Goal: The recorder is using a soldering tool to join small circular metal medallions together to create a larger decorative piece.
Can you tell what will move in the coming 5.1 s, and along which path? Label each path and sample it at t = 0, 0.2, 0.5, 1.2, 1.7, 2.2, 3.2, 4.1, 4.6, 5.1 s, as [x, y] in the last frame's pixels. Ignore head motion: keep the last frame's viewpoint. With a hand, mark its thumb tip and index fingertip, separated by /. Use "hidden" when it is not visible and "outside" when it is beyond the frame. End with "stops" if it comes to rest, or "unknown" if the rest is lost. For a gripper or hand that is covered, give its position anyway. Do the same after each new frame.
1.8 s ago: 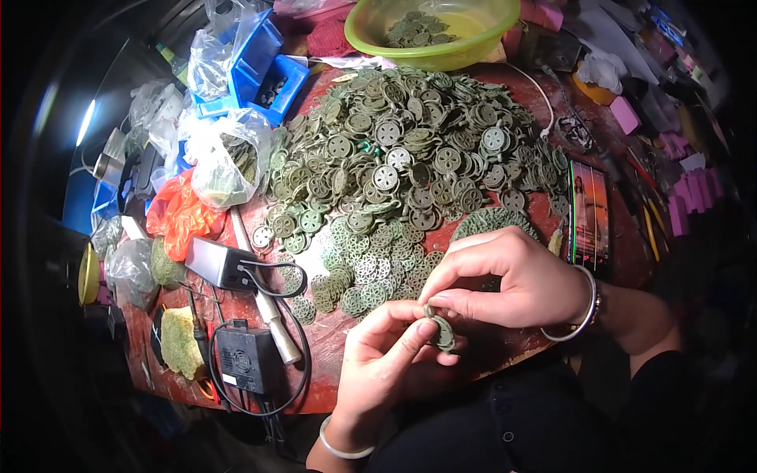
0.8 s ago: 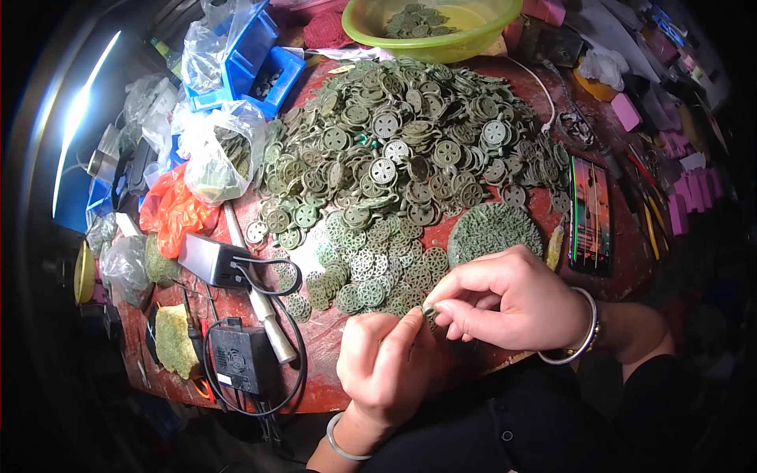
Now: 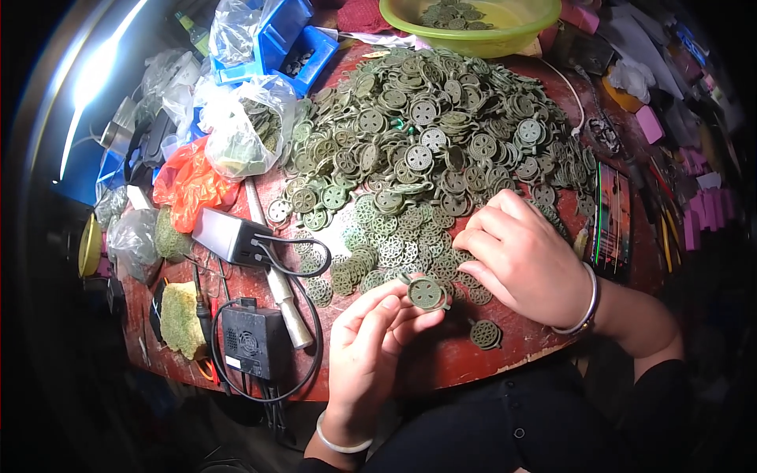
green round medallion with loop: [426, 293] [428, 289] [443, 285] [458, 285] [458, 292] [461, 294] [459, 295] [458, 333] [445, 345] [445, 357]
green lattice disc: hidden hidden [469, 274] [462, 283] [460, 292] [462, 294] [461, 295] [459, 333] [445, 346] hidden
left hand: [388, 297]/[406, 284] [412, 305]/[414, 281] [427, 306]/[424, 273] [426, 294]/[433, 273] [430, 298]/[444, 287] [428, 300]/[446, 291] [433, 299]/[441, 299] [446, 339]/[448, 336] [442, 357]/[431, 338] [422, 315]/[412, 299]
right hand: [472, 266]/[475, 251] [482, 252]/[483, 242] [487, 266]/[474, 252] [482, 330]/[482, 294] [479, 331]/[478, 312] [484, 330]/[480, 310] [490, 334]/[484, 312] [515, 284]/[513, 262] [472, 297]/[467, 280] [451, 303]/[450, 292]

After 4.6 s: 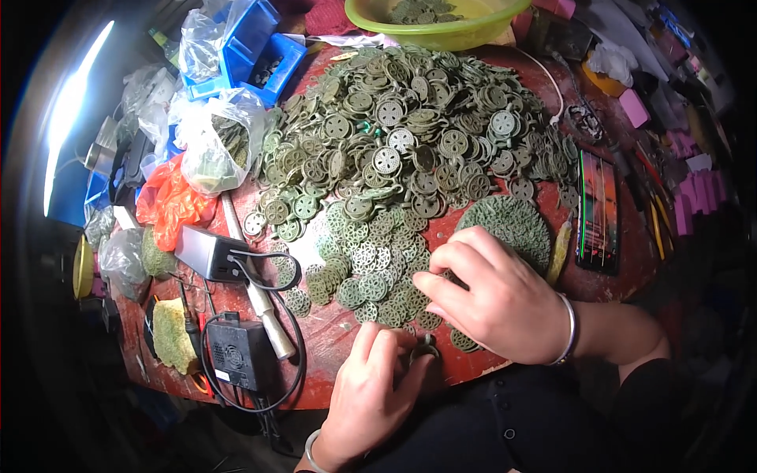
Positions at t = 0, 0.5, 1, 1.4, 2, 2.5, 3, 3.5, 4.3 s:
green lattice disc: hidden [408, 312] [391, 275] hidden hidden hidden hidden hidden hidden
green round medallion with loop: hidden hidden hidden hidden [461, 247] [456, 251] [470, 264] [492, 280] [490, 278]
yellow tape-wrapped pointed tool: [558, 252] [558, 252] [558, 252] [558, 252] [558, 252] [558, 252] [603, 325] [598, 319] [607, 291]
left hand: [425, 362]/[412, 344] [398, 323]/[387, 308] [377, 246]/[384, 244] [419, 214]/[406, 217] [451, 259]/[444, 247] [451, 262]/[445, 253] [458, 264]/[455, 254] [484, 279]/[491, 270] [483, 272]/[490, 267]
right hand: [449, 302]/[443, 285] [424, 311]/[423, 300] [456, 158]/[440, 148] [450, 171]/[443, 161] [487, 274]/[498, 253] [575, 296]/[570, 279] [563, 328]/[569, 312] [536, 320]/[551, 293] [547, 283]/[561, 259]

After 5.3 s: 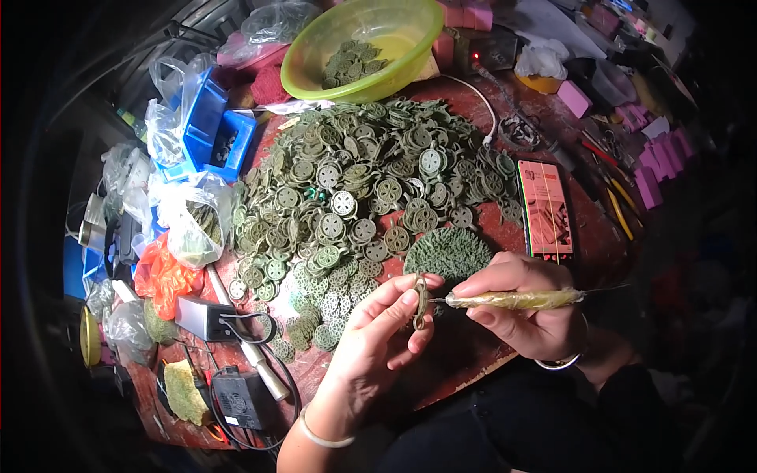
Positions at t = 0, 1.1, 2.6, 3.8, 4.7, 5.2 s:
green round medallion with loop: [421, 303] [414, 297] [406, 298] [413, 290] [404, 295] [394, 297]
yellow tape-wrapped pointed tool: [520, 300] [537, 272] [511, 308] [515, 324] [520, 283] [536, 293]
left hand: [409, 290]/[433, 280] [403, 288]/[411, 286] [395, 288]/[402, 288] [414, 298]/[402, 297] [391, 288]/[405, 287] [381, 287]/[393, 292]
right hand: [474, 318]/[466, 292] [504, 281]/[498, 268] [459, 322]/[458, 295] [454, 325]/[454, 297] [466, 302]/[464, 283] [481, 317]/[478, 297]

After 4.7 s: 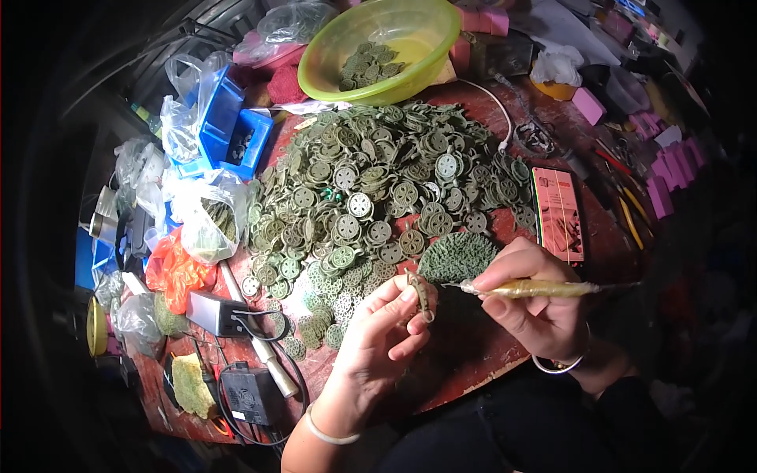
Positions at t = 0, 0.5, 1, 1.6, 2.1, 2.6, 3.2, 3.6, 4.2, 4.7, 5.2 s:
green round medallion with loop: [420, 296] [411, 298] [417, 298] [411, 299] [410, 297] [411, 301] [438, 307] [434, 307] stops
yellow tape-wrapped pointed tool: [535, 289] [550, 299] [518, 299] [540, 287] [601, 182] [615, 251] [552, 334] [545, 333] [543, 336] [544, 334] [548, 333]
black soldering iron: [577, 167] [577, 167] [577, 167] [577, 167] [590, 167] [595, 221] [520, 325] [512, 327] [509, 330] [509, 327] [515, 329]
left hand: [408, 288]/[422, 288] [398, 287]/[410, 292] [404, 289]/[411, 292] [399, 290]/[404, 285] [403, 292]/[410, 279] [402, 292]/[413, 279] [427, 299]/[438, 279] [423, 298]/[435, 279] unknown
right hand: [482, 305]/[481, 287] [496, 321]/[495, 301] [462, 316]/[465, 288] [508, 276]/[498, 245] [583, 170]/[593, 162] [583, 245]/[602, 227] [515, 339]/[527, 318] [507, 342]/[521, 317] stops

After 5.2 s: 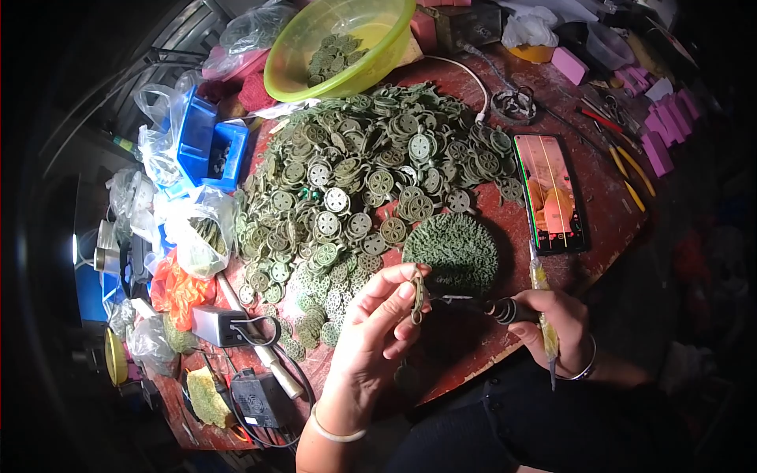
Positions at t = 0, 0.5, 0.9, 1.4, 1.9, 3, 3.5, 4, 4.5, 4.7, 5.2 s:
yellow tape-wrapped pointed tool: [545, 312] [539, 317] [540, 317] [539, 317] [540, 318] [571, 285] [572, 266] [547, 285] [544, 286] [553, 287] [590, 141]
black soldering iron: [510, 311] [501, 314] [502, 312] [502, 313] [501, 315] [538, 277] [535, 274] [505, 296] [501, 293] [512, 295] [569, 110]
left hand: [403, 285]/[415, 268] [402, 284]/[417, 270] [402, 284]/[417, 270] [403, 282]/[417, 270] [403, 283]/[417, 271] [414, 297]/[415, 271] [399, 296]/[416, 273] [400, 287]/[419, 275] [401, 302]/[415, 278] [406, 290]/[424, 273] [417, 298]/[412, 282]
right hand: [504, 327]/[517, 303] [500, 331]/[513, 304] [502, 327]/[515, 301] [500, 328]/[514, 303] [501, 330]/[513, 304] [534, 283]/[553, 259] [527, 281]/[545, 252] [502, 314]/[520, 283] [500, 311]/[517, 281] [509, 310]/[526, 279] [574, 124]/[577, 108]

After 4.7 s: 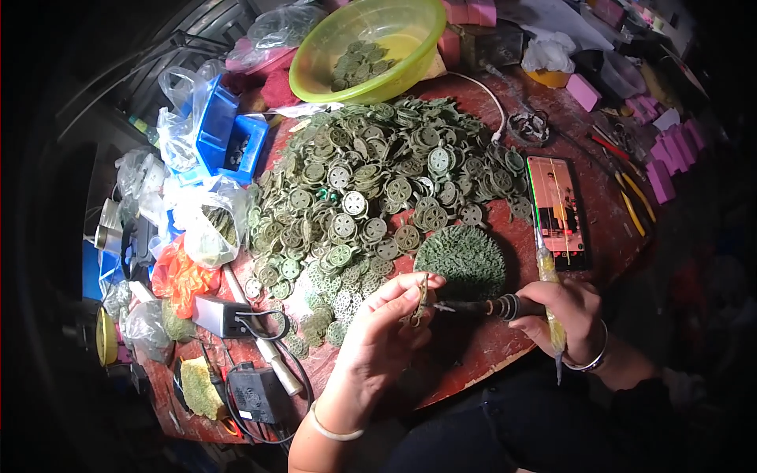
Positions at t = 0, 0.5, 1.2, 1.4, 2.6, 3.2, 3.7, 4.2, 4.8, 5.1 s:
green lattice disc: hidden hidden hidden hidden hidden [463, 319] [464, 306] [451, 305] [447, 309] [459, 309]
green round medallion with loop: [421, 300] [432, 298] [438, 300] [447, 305] [385, 296] [409, 310] [431, 313] [444, 305] [438, 311] [449, 310]
yellow tape-wrapped pointed tool: [551, 300] [592, 166] [583, 253] [501, 295] [421, 303] [524, 316] [516, 300] [493, 309] [507, 307] [517, 301]
black soldering iron: [512, 306] [574, 136] [573, 155] stops
left hand: [413, 296]/[430, 281] [423, 305]/[419, 289] [427, 310]/[424, 295] [434, 314]/[429, 290] [369, 289]/[397, 278] [401, 301]/[400, 302] [436, 316]/[431, 300] [438, 313]/[436, 277] [438, 318]/[433, 285] [447, 316]/[444, 283]
right hand: [509, 321]/[526, 292] [578, 149]/[582, 134] [547, 238]/[550, 212] [474, 306]/[469, 281] [424, 328]/[412, 312] [477, 317]/[484, 298] [478, 303]/[482, 286] [469, 332]/[473, 312] [477, 322]/[478, 302] [477, 308]/[483, 293]

